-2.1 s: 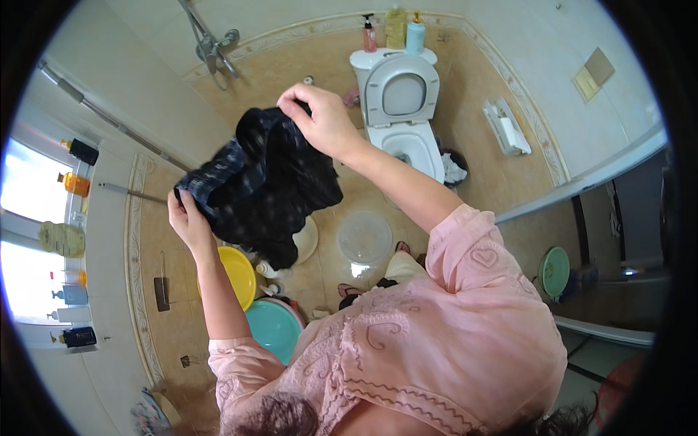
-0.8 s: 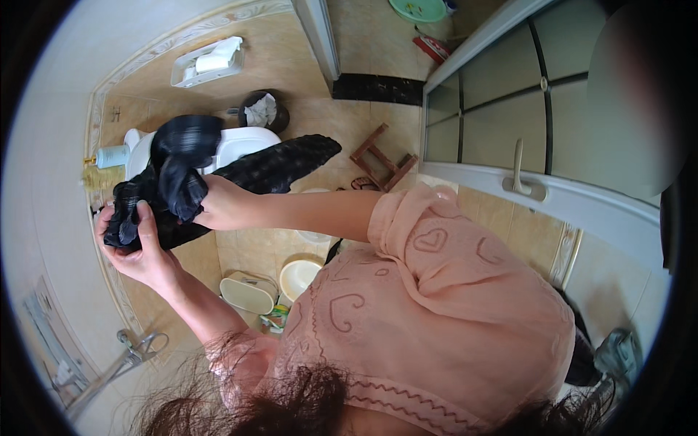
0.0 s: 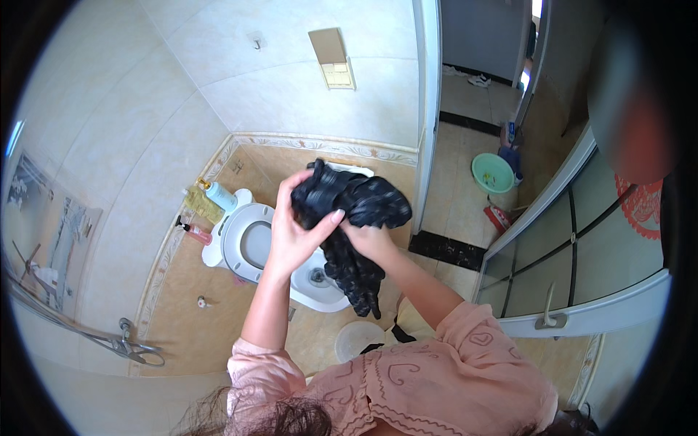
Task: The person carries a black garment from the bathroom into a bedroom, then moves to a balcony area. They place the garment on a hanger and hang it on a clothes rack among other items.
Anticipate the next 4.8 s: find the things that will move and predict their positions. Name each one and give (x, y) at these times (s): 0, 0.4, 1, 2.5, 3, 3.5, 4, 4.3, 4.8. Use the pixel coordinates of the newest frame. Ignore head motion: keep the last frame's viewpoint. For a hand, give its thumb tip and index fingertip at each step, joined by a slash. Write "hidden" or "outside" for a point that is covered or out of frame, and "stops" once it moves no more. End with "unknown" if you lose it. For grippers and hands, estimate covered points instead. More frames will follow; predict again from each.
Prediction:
black plaid shorts: (349, 223) (398, 170) (412, 140) (491, 86) (476, 67) (483, 45) (470, 35) (455, 19) (422, 20)
left hand: (343, 215)/(313, 176) (338, 123)/(313, 94) (337, 105)/(313, 79) (473, 73)/(472, 80) (463, 54)/(459, 60) (470, 42)/(467, 47) (456, 32)/(461, 38) (435, 16)/(434, 16) (402, 12)/(400, 13)
right hand: (336, 218)/(340, 202) (396, 162)/(402, 159) (413, 149)/(411, 143) (505, 70)/(506, 79) (491, 51)/(494, 57) (489, 33)/(489, 38) (467, 18)/(466, 23) (457, 7)/(458, 11) (425, 13)/(426, 15)

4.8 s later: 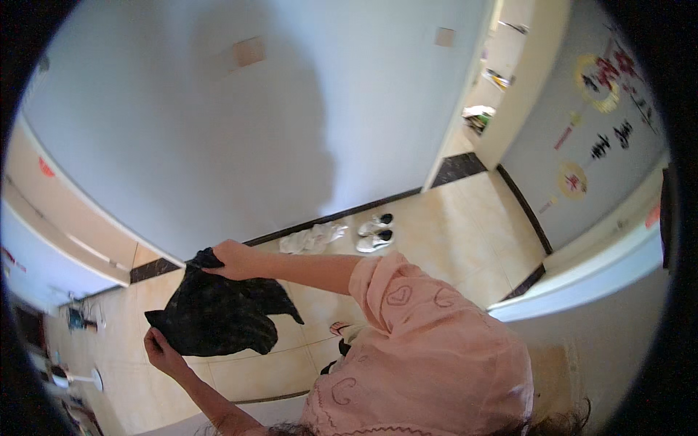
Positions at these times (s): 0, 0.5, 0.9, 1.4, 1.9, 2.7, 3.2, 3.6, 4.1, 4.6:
black plaid shorts: (218, 311) (153, 331) (104, 321) (81, 314) (72, 313) (48, 331) (68, 372) (68, 389) hidden hidden
left hand: (153, 329)/(153, 327) (113, 358)/(115, 359) (77, 338)/(78, 335) (59, 308)/(59, 308) (56, 336)/(53, 336) (53, 356)/(49, 354) (72, 393)/(71, 395) (79, 408)/(84, 404) unknown
right hand: (209, 270)/(214, 258) (128, 289)/(128, 284) (107, 280)/(106, 276) (92, 311)/(80, 308) (63, 288)/(59, 282) (45, 309)/(42, 311) (51, 355)/(49, 357) unknown

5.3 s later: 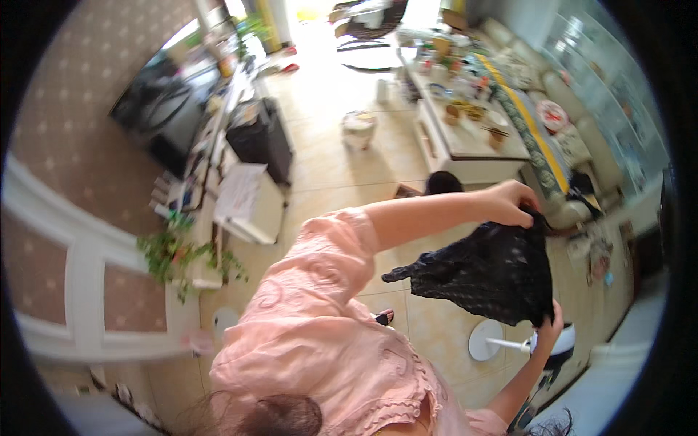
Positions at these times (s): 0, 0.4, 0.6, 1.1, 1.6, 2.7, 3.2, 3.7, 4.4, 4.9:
black plaid shorts: (491, 272) (511, 271) (501, 286) (460, 337) outside outside outside outside hidden hidden
left hand: (523, 222)/(531, 212) (530, 225)/(535, 225) (517, 241)/(521, 248) (498, 300)/(497, 307) outside outside outside outside unknown
right hand: (543, 313)/(546, 299) (517, 333)/(521, 323) (501, 352)/(505, 346) (445, 426)/(460, 422) outside outside unknown

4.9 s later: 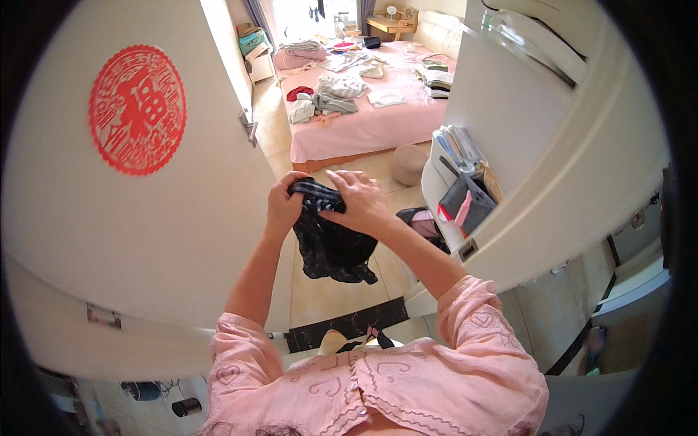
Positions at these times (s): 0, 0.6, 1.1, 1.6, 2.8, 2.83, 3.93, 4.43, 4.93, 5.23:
black plaid shorts: (330, 234) (330, 144) (332, 125) (342, 122) (335, 104) (335, 104) (325, 100) (337, 92) (344, 92) (346, 100)
left hand: (300, 190)/(308, 179) (319, 187)/(319, 183) (279, 137)/(285, 130) (292, 125)/(297, 118) (307, 88)/(305, 91) (309, 86)/(306, 89) (329, 84)/(325, 79) (311, 101)/(310, 94) (322, 101)/(319, 92) (321, 109)/(317, 101)
right hand: (332, 205)/(334, 169) (328, 88)/(327, 86) (369, 103)/(362, 95) (374, 110)/(367, 105) (380, 96)/(376, 92) (378, 97)/(375, 93) (330, 84)/(332, 81) (355, 68)/(355, 64) (361, 69)/(362, 65) (359, 74)/(361, 71)

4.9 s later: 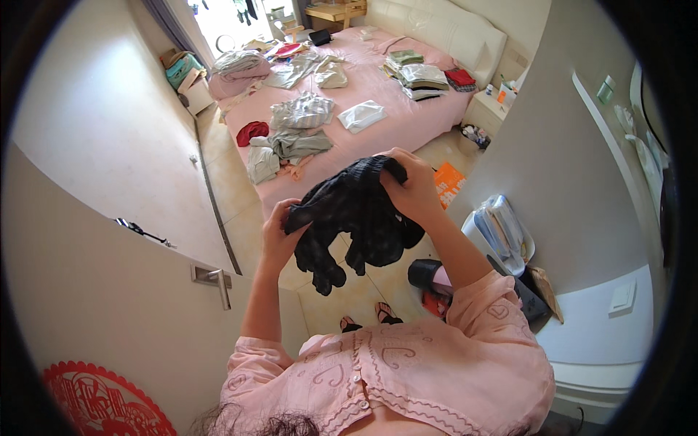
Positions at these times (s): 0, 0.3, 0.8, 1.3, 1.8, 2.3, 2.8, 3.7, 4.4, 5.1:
black plaid shorts: (351, 216) (356, 226) (345, 234) (337, 261) (314, 243) (280, 247) (288, 224) (200, 178) (169, 157) (156, 132)
left hand: (309, 221)/(299, 205) (312, 233)/(302, 225) (313, 238)/(310, 237) (319, 218)/(313, 206) (274, 209)/(270, 207) (217, 233)/(216, 231) (246, 213)/(244, 213) (157, 167)/(159, 173) (132, 149)/(134, 156) (141, 126)/(140, 131)
right hand: (380, 172)/(379, 160) (373, 173)/(373, 163) (355, 171)/(353, 164) (324, 223)/(324, 210) (358, 254)/(356, 232) (349, 214)/(344, 196) (330, 192)/(328, 181) (212, 145)/(203, 148) (168, 137)/(164, 139) (152, 123)/(149, 122)

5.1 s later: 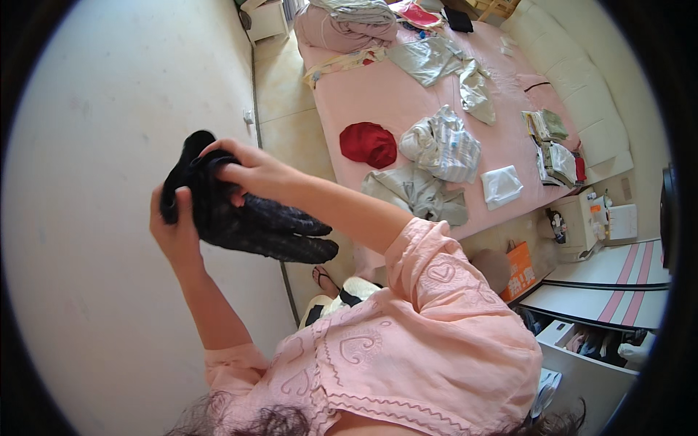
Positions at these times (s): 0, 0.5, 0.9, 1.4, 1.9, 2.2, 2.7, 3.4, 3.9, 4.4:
black plaid shorts: (234, 209) (219, 103) (223, 69) (221, 47) (221, 5) outside outside outside outside outside
left hand: (184, 188)/(178, 182) (204, 100)/(192, 78) (198, 67)/(194, 52) (210, 33)/(207, 21) outside outside outside outside outside outside
right hand: (218, 173)/(204, 160) (214, 78)/(206, 68) (214, 50)/(209, 41) (223, 22)/(217, 18) outside outside outside outside outside outside

